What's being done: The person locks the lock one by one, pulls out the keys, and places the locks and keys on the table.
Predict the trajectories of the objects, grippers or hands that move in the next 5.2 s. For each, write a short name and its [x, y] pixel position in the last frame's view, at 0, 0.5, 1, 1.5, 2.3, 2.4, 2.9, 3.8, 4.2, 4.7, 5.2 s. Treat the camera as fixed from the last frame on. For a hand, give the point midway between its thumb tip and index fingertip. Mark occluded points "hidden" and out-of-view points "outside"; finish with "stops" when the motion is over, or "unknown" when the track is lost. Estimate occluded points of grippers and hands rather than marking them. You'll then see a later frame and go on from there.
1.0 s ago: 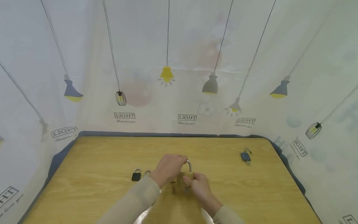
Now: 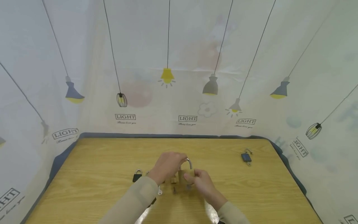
large brass padlock: [186, 172] [189, 173] [194, 169] [193, 169] [193, 171] [193, 171] [192, 171] [192, 170] [190, 172] stops
large silver key: [189, 187] [191, 188] [194, 184] [193, 184] [194, 186] [194, 186] [193, 187] [195, 200] [194, 197] [193, 196] [192, 194]
left hand: [186, 159] [185, 156] [183, 176] [193, 182] [194, 181] [194, 181] [194, 183] [194, 196] [194, 196] [194, 196] [193, 193]
right hand: [185, 172] [188, 174] [192, 169] [191, 169] [192, 171] [191, 171] [191, 171] [191, 171] [190, 172] [195, 173] [195, 174]

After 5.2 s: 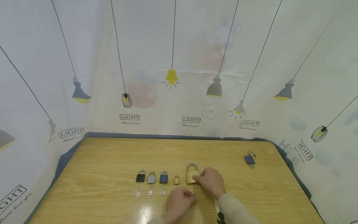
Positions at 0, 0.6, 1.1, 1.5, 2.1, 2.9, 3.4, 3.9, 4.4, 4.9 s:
blue padlock: [249, 159] [249, 159] [249, 159] [249, 159] [249, 159] [249, 158] [250, 158] [249, 158] [246, 161] [240, 163]
small silver key: [252, 166] [252, 166] [252, 166] [252, 166] [252, 166] hidden hidden hidden hidden [242, 173]
left hand: [195, 194] [196, 192] [195, 191] [195, 191] [185, 180] [171, 173] stops
right hand: [198, 175] [204, 170] [214, 171] [216, 172] [225, 168] [250, 157] [248, 161] [246, 160] [242, 165] [236, 166]

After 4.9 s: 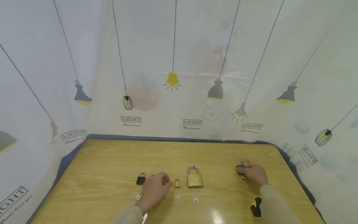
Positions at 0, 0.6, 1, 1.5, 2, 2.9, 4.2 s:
blue padlock: [242, 167] [213, 172] [200, 179] [195, 182] stops
small silver key: [243, 177] [228, 183] [216, 188] [199, 194] [199, 194] [197, 195] [195, 193]
left hand: [172, 178] [182, 168] [192, 164] [196, 164] [196, 165] [194, 167] [195, 168]
right hand: [237, 169] [212, 169] [198, 177] [193, 181] [193, 180] [192, 182] [192, 177]

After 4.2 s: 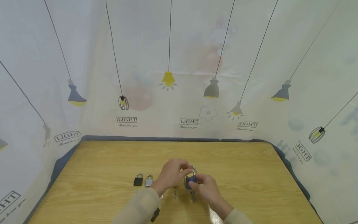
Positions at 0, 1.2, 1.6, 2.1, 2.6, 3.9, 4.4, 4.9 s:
blue padlock: [191, 180] [198, 179] [202, 174] [203, 173] [203, 175] [207, 173] [209, 178] hidden
small silver key: [192, 192] [199, 189] [202, 185] [203, 184] [204, 187] [209, 197] [211, 201] hidden
left hand: [192, 168] [193, 164] [192, 174] [202, 184] [204, 182] [209, 196] [210, 200] unknown
right hand: [189, 177] [195, 175] [199, 171] [201, 170] [201, 172] [206, 170] [208, 176] unknown

